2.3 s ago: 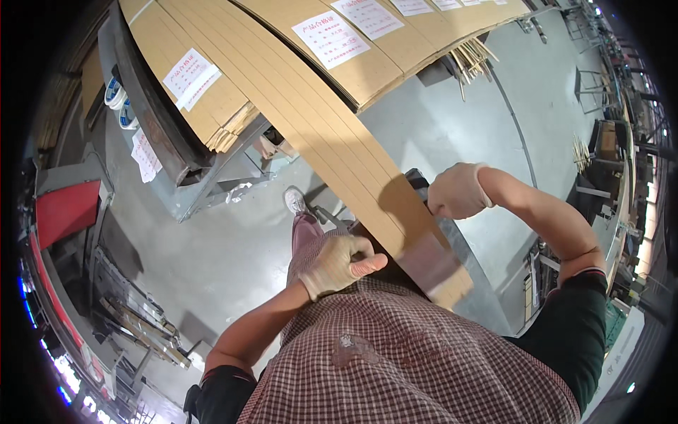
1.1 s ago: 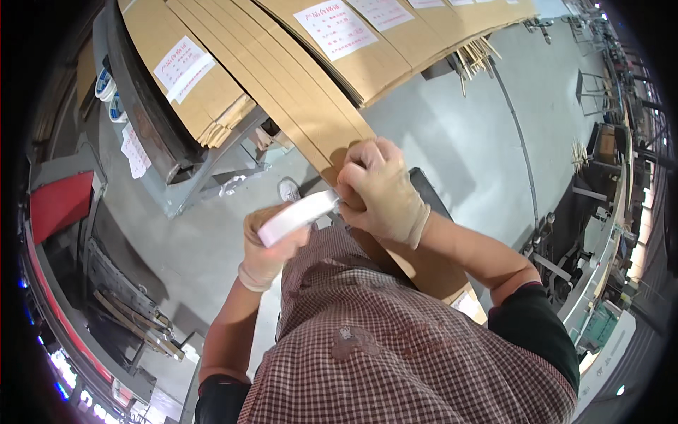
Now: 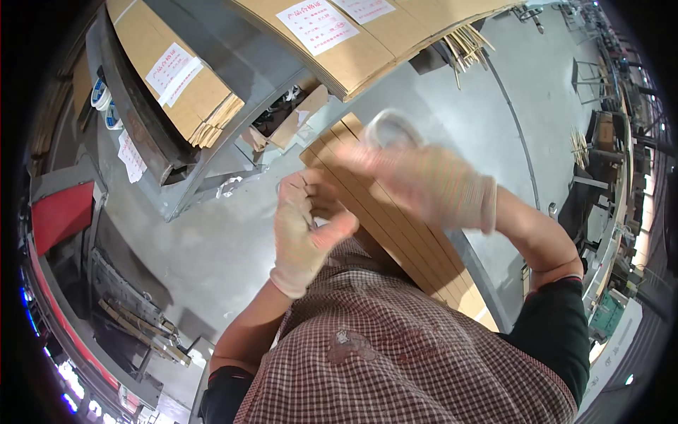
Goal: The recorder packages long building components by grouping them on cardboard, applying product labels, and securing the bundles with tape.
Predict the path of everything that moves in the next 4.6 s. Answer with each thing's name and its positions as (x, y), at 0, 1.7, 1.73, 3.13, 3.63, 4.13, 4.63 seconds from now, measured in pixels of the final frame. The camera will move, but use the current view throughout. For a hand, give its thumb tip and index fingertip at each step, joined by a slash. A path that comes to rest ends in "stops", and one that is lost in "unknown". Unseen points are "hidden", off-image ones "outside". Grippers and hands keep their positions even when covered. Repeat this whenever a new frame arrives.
long cardboard bundle with label: (424, 249) (420, 237) (418, 241) (291, 339) (118, 100) (156, 43) (138, 43)
long cardboard bundle with label: (295, 19) (295, 19) (295, 19) (295, 19) (295, 19) (295, 19) outside
roll of white tape: (392, 136) (477, 217) (492, 258) hidden (316, 188) (289, 60) (467, 198)
left hand: (367, 218)/(342, 199) (442, 276)/(444, 249) (449, 291)/(457, 265) (208, 323)/(224, 288) (101, 87)/(107, 88) (111, 34)/(100, 38) (308, 48)/(272, 63)
right hand: (389, 195)/(358, 156) (484, 208)/(464, 196) (506, 260)/(474, 233) (329, 419)/(270, 354) (302, 233)/(284, 165) (251, 124)/(253, 82) (450, 204)/(465, 204)

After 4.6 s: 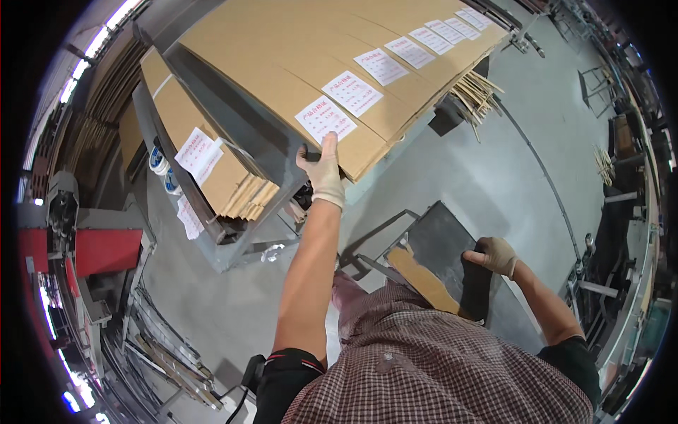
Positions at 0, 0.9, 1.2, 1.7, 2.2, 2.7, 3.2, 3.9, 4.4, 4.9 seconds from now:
long cardboard bundle with label: (265, 83) (328, 130) (315, 128) (327, 133) (327, 133) (386, 194) (385, 194) (370, 175) (382, 200) (455, 256)
roll of white tape: (482, 249) (420, 227) (409, 231) (393, 236) (423, 212) (449, 191) (436, 197) (414, 208) (419, 198) (423, 187)
left hand: (329, 136)/(305, 148) (402, 247)/(394, 245) (391, 234)/(392, 217) (395, 239)/(397, 232) (418, 214)/(395, 184) (397, 238)/(388, 242) (383, 227)/(386, 226) (420, 223)/(407, 208) (385, 219)/(376, 210) (398, 242)/(386, 236)
right hand: (465, 257)/(482, 255) (427, 233)/(405, 214) (416, 204)/(408, 199) (404, 242)/(393, 215) (419, 181)/(415, 181) (451, 209)/(437, 198) (417, 194)/(406, 187) (412, 227)/(390, 189) (426, 196)/(416, 196) (420, 226)/(397, 209)

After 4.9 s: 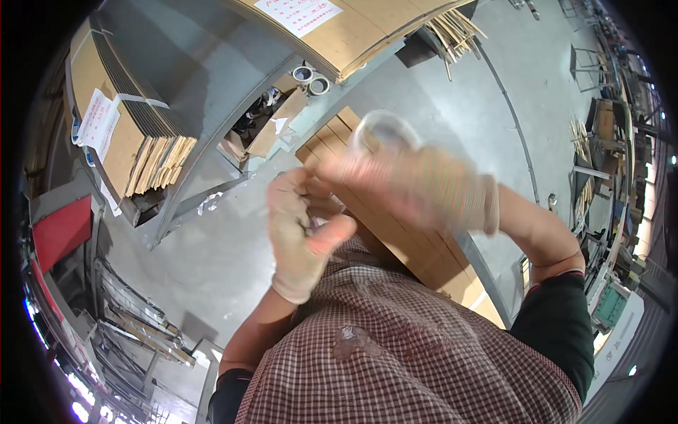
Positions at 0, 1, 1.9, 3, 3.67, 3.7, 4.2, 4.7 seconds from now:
long cardboard bundle with label: (424, 249) (424, 249) (439, 242) (299, 350) (179, 318) (141, 280) (119, 27) (136, 31)
roll of white tape: (386, 140) (346, 169) (487, 331) hidden (402, 248) (391, 240) (439, 202) (467, 178)
left hand: (345, 211)/(330, 201) (346, 186)/(348, 184) (460, 312)/(482, 290) (295, 337)/(279, 290) (122, 249)/(110, 215) (98, 209)/(94, 175) (154, 99)/(134, 78) (283, 69)/(259, 67)
right hand: (377, 194)/(344, 170) (358, 200)/(343, 144) (493, 349)/(483, 316) (317, 350)/(307, 300) (398, 306)/(384, 247) (386, 300)/(370, 236) (179, 60)/(194, 40) (424, 182)/(432, 186)

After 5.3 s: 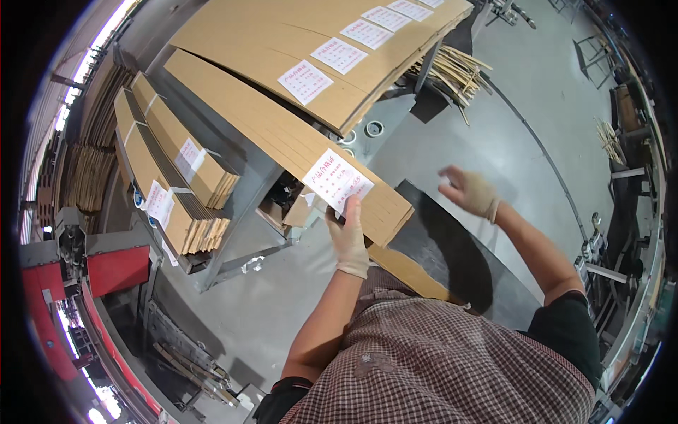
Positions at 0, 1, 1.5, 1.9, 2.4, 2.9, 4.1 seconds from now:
long cardboard bundle with label: (270, 122) (277, 130) (264, 129) (279, 134) (329, 172) (346, 176) (380, 220)
roll of white tape: hidden hidden (364, 193) (370, 182) (378, 169) hidden hidden
left hand: (352, 196)/(336, 195) (357, 221)/(372, 208) (384, 201)/(365, 179) (340, 200)/(326, 193) (349, 223)/(342, 222) (344, 213)/(361, 204) (351, 228)/(352, 229)
right hand: (442, 191)/(443, 180) (358, 197)/(357, 179) (371, 197)/(351, 173) (377, 169)/(379, 172) (374, 222)/(342, 199) (377, 186)/(366, 176) (422, 191)/(419, 194)

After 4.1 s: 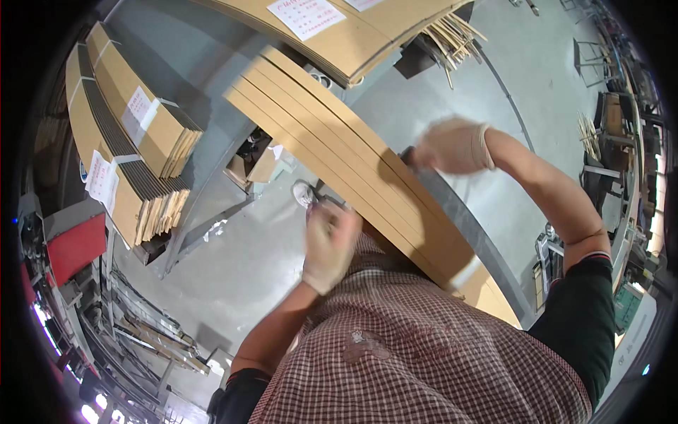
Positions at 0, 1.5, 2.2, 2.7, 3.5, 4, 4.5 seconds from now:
long cardboard bundle with label: (387, 196) (434, 236) (453, 244) (451, 324) (262, 362) (219, 391) (53, 107)
roll of white tape: hidden (383, 166) (490, 170) (422, 231) (281, 333) (344, 306) hidden
left hand: (346, 201)/(343, 199) (389, 188)/(377, 174) (452, 284)/(451, 252) (418, 361)/(474, 338) (267, 320)/(277, 290) (177, 339)/(172, 317) (122, 159)/(104, 144)
right hand: (430, 163)/(423, 163) (382, 194)/(351, 116) (506, 161)/(490, 155) (536, 417)/(540, 412) (293, 385)/(259, 326) (368, 338)/(308, 311) (138, 139)/(148, 87)

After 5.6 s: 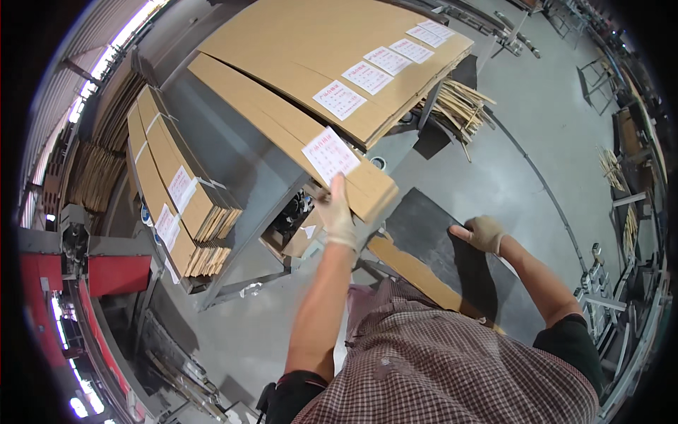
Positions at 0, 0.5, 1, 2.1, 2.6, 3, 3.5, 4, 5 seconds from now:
long cardboard bundle with label: (273, 114) (300, 119) (305, 139) (298, 132) (333, 169) (359, 183) (356, 173) (356, 173) (439, 259)
roll of white tape: hidden (398, 205) hidden hidden (381, 199) (372, 209) (362, 221) hidden hidden
left hand: (339, 176)/(327, 184) (381, 234)/(368, 217) (355, 222)/(374, 215) (376, 210)/(373, 209) (369, 222)/(363, 218) (364, 222)/(368, 215) (363, 224)/(360, 220) (377, 194)/(352, 174) (362, 225)/(369, 224)
right hand: (452, 228)/(468, 232) (406, 239)/(357, 223) (378, 196)/(373, 189) (417, 178)/(412, 183) (396, 229)/(359, 211) (397, 188)/(388, 188) (373, 229)/(363, 202) (393, 170)/(391, 174) (398, 195)/(391, 194)

